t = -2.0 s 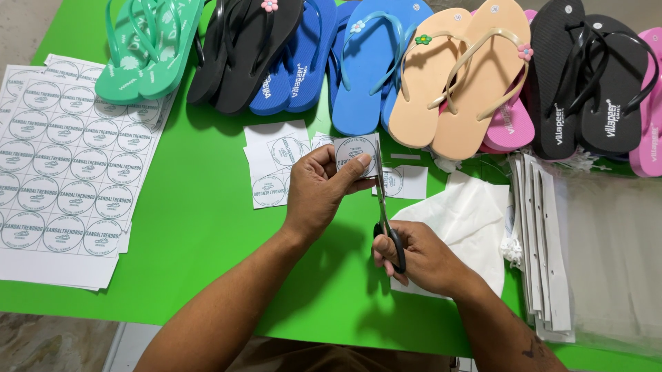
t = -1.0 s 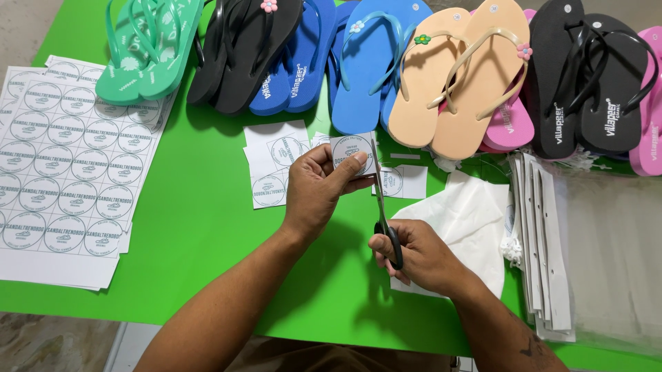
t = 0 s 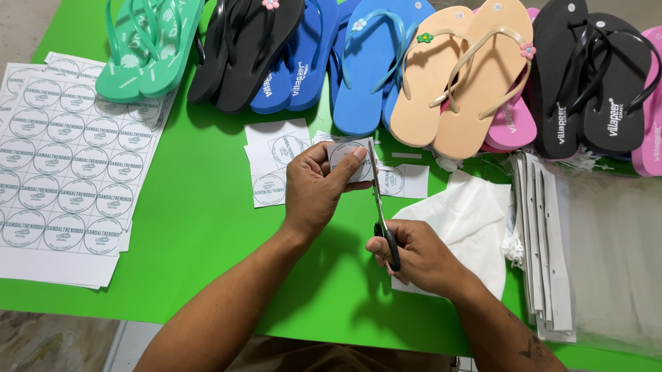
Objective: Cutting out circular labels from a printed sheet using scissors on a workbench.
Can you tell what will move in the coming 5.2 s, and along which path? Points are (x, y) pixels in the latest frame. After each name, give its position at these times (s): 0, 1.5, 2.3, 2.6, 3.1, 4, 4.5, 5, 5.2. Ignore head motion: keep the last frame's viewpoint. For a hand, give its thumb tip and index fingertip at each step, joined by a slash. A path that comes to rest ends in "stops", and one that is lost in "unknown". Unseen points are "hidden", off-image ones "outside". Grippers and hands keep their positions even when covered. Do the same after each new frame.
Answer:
black-handled scissors: (381, 217) (478, 196) (395, 213) (392, 213) (391, 214) stops
square paper label with round logo: (351, 160) (388, 187) (368, 153) (365, 152) (365, 152) (365, 153) (363, 151) (362, 152) (358, 154)
left hand: (362, 149)/(356, 158) (399, 190)/(388, 197) (374, 161)/(363, 171) (373, 159)/(362, 170) (373, 160)/(362, 170) (373, 158)/(362, 168) (372, 158)/(361, 169) (373, 155)/(367, 160) (371, 151)/(366, 159)
right hand: (369, 237)/(379, 261) (407, 198)/(435, 183) (380, 233)/(378, 252) (376, 234)/(382, 255) (375, 234)/(382, 257) stops

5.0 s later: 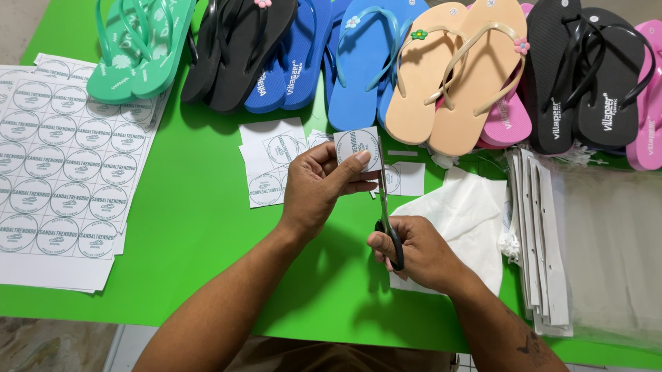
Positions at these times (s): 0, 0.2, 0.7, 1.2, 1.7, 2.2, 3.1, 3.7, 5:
black-handled scissors: (385, 211) (383, 211) (383, 212) (383, 212) (383, 212) (410, 193) (481, 181) (498, 180) (494, 180)
square paper label with round logo: (357, 150) (353, 152) (354, 154) (355, 154) (356, 156) (360, 159) (386, 180) (393, 177) (407, 176)
left hand: (368, 153)/(362, 159) (366, 149)/(361, 157) (364, 157)/(357, 165) (368, 152)/(361, 160) (367, 159)/(360, 165) (373, 158)/(367, 165) (371, 156)/(369, 164) (389, 180)/(382, 183) (396, 190)/(386, 187)
right hand: (369, 232)/(379, 258) (367, 233)/(379, 259) (366, 233)/(378, 259) (366, 234)/(378, 259) (366, 233)/(379, 259) (387, 208)/(388, 236) (407, 187)/(436, 175) (435, 169)/(451, 168) (426, 173)/(452, 166)

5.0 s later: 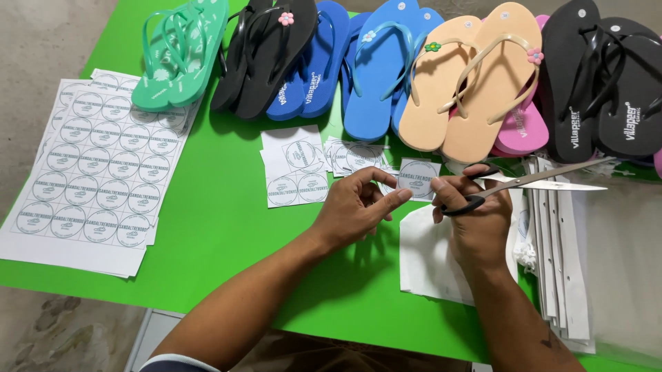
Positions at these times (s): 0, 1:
black-handled scissors: (504, 185) (489, 182)
left hand: (405, 192)/(395, 190) (358, 151)/(337, 158)

